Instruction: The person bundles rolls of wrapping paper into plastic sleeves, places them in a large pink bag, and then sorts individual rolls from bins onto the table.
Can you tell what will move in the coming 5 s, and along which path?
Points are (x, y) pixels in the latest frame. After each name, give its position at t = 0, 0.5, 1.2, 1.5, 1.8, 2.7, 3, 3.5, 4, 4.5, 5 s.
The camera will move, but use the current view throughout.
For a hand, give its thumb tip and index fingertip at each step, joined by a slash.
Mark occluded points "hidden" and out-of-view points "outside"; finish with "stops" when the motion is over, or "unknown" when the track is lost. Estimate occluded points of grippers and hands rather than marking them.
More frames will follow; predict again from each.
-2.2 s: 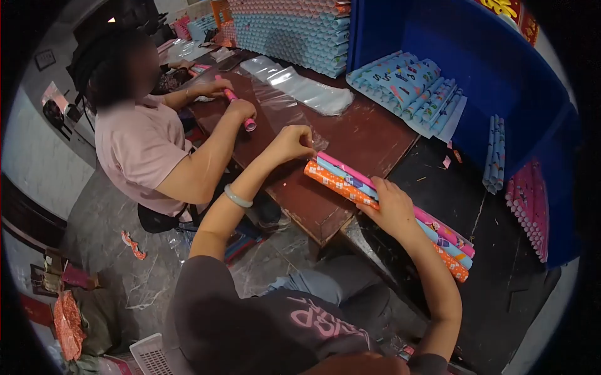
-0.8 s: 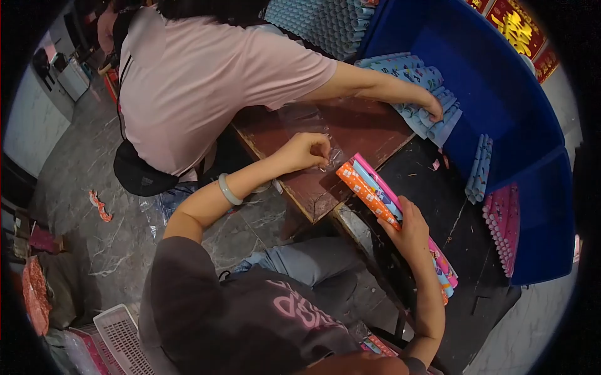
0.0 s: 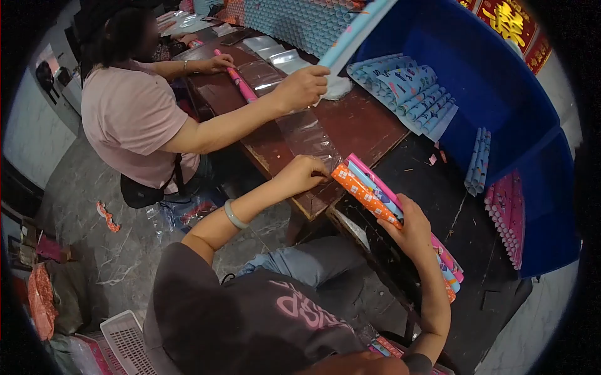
bundle of three wrapping paper rolls (pink, blue, orange): (400, 217) (394, 219) (404, 219) (407, 219) (405, 216) (397, 211) (396, 212) (393, 206) (395, 209) (399, 212) (408, 218)
clear plastic sleeve: (300, 128) (309, 117) (306, 121) (308, 122) (304, 125) (284, 109) (287, 112) (296, 116) (293, 121) (291, 128) (309, 140)
left hand: (324, 181)/(325, 175) (333, 185)/(343, 163) (332, 180)/(347, 161) (338, 181)/(357, 162) (347, 184)/(368, 160) (310, 153)/(330, 122) (320, 153)/(339, 130) (317, 164)/(338, 149) (331, 175)/(346, 166) (332, 164)/(358, 154) (377, 220)/(399, 207)
right hand: (382, 223)/(400, 196) (376, 225)/(390, 200) (376, 211)/(391, 190) (375, 209)/(391, 189) (377, 205)/(394, 185) (371, 204)/(387, 184) (372, 208)/(388, 186) (369, 203)/(378, 182) (368, 202)/(374, 181) (371, 200)/(380, 180) (378, 216)/(393, 195)

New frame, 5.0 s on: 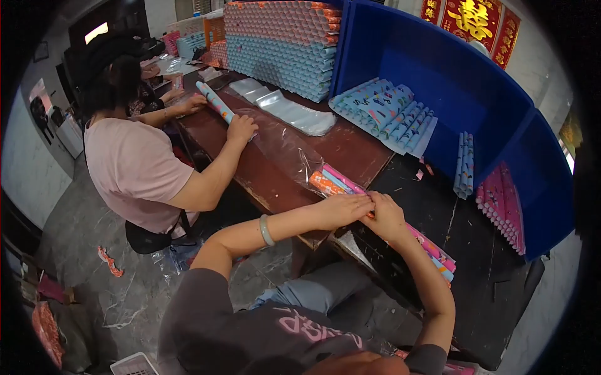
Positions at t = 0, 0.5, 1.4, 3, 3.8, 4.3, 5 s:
bundle of three wrapping paper rolls (pink, blue, orange): (387, 214) (400, 240) (385, 235) (428, 264) (394, 232) (391, 233) (401, 245)
clear plastic sleeve: (289, 155) (306, 166) (315, 170) (380, 202) (389, 226) (393, 233) (405, 250)
left hand: (358, 220)/(375, 203) (353, 229)/(367, 203) (364, 241)/(382, 209) (399, 256)/(424, 228) (428, 294)/(444, 268) (396, 258)/(408, 230) (405, 270)/(423, 245)
right hand: (359, 216)/(370, 197) (369, 233)/(383, 212) (465, 279)/(457, 267) (484, 313)/(484, 304) (467, 284)/(466, 271) (458, 298)/(460, 279) (451, 294)/(463, 289)

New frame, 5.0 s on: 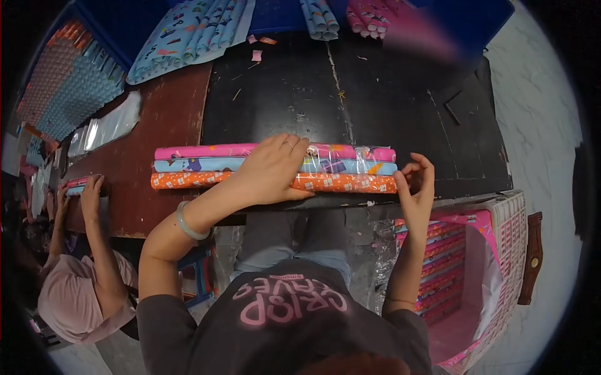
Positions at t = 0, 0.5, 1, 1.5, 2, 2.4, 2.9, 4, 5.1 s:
bundle of three wrapping paper rolls (pink, blue, orange): (274, 168) (262, 155) (266, 159) (272, 169) (271, 166) (270, 168) (273, 167) (273, 170) (337, 207)
clear plastic sleeve: (286, 168) (277, 152) (290, 154) (285, 168) (284, 165) (283, 167) (286, 166) (289, 170) (346, 208)
left hand: (308, 190)/(305, 144) (303, 196)/(297, 152) (305, 198)/(299, 143) (267, 192)/(255, 133) (263, 195)/(250, 128) (257, 195)/(245, 135) (276, 194)/(270, 134) (275, 192)/(269, 135) (270, 216)/(297, 163)
right hand: (398, 174)/(413, 155) (401, 166)/(409, 154) (460, 172)/(459, 160) (435, 175)/(425, 167) (418, 175)/(412, 168) (415, 175)/(410, 168) (399, 168)/(398, 169) (405, 186)/(405, 190) (436, 260)/(434, 257)

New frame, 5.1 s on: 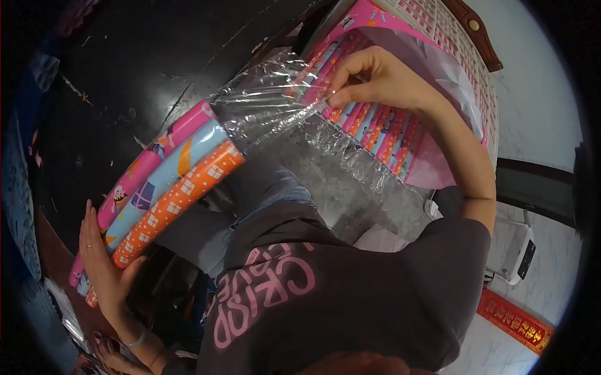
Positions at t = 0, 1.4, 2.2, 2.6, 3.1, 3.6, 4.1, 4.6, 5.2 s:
bundle of three wrapping paper rolls (pink, blue, orange): (150, 192) (296, 163) (328, 68) (328, 71) (328, 71) hidden hidden hidden hidden
clear plastic sleeve: (174, 171) (307, 170) (321, 75) (321, 78) (321, 78) hidden hidden hidden hidden
left hand: (138, 255)/(89, 208) (325, 181)/(320, 166) (321, 107)/(315, 101) (267, 220)/(269, 200) (81, 347)/(68, 332) unknown
right hand: (335, 104)/(331, 102) (377, 221)/(374, 219) (310, 113)/(305, 112) (297, 96)/(287, 95) (247, 31)/(218, 43) unknown

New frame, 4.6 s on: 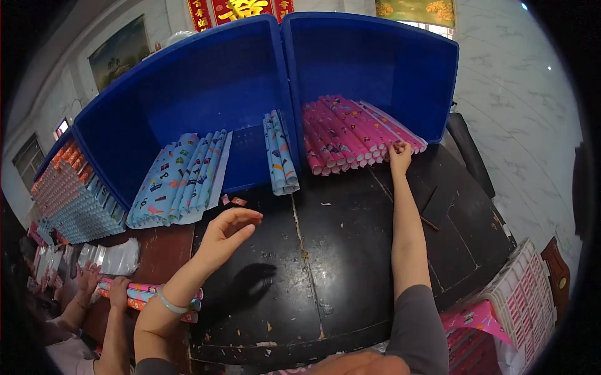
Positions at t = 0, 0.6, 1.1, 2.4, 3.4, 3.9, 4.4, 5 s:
pair of pink wrapping paper rolls: (377, 125) (387, 138) (418, 168) (242, 163) stops
pair of pink wrapping paper rolls: hidden hidden hidden hidden (370, 134) (363, 127) (361, 164) (265, 195)
left hand: (252, 229)/(256, 215) (387, 164)/(387, 174) (434, 179)/(438, 183) (250, 180)/(261, 183) (239, 184)/(246, 187) (234, 209)/(246, 217) (365, 183)/(376, 200) (299, 226)/(307, 225)
right hand: (390, 143)/(398, 145) (413, 164)/(418, 169) (444, 246)/(448, 253) (243, 202)/(243, 198) (380, 154)/(384, 152) (375, 145)/(383, 141) (395, 205)/(401, 197) (312, 314)/(313, 308)

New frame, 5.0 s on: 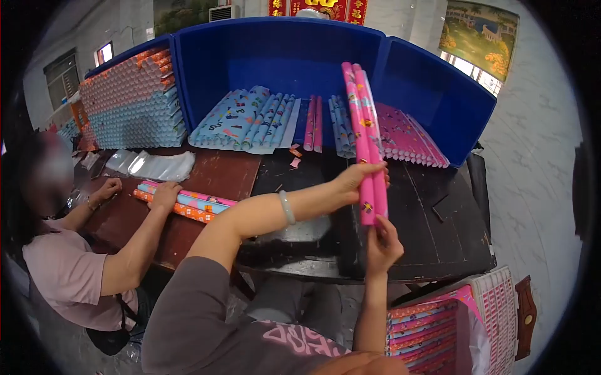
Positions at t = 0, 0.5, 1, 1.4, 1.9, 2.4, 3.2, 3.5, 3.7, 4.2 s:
pair of pink wrapping paper rolls: (366, 141) (295, 131) (297, 123) stops
pair of pink wrapping paper rolls: hidden hidden hidden hidden hidden (386, 131) (385, 153) (400, 171) (399, 151) (348, 174)
left hand: (383, 164)/(384, 166) (301, 129)/(303, 132) (299, 130)/(303, 134) (290, 136)/(293, 141) (282, 145)/(287, 151) (274, 182)/(286, 179) (381, 161)/(384, 173) (410, 174)/(414, 178) (408, 166)/(411, 168) (355, 185)/(359, 190)
right hand: (373, 225)/(379, 217) (287, 157)/(288, 153) (296, 149)/(293, 142) (293, 146)/(292, 143) (317, 144)/(317, 139) (385, 150)/(390, 151) (394, 184)/(391, 186) (407, 224)/(404, 225) (392, 228)/(390, 226) (338, 255)/(335, 251)

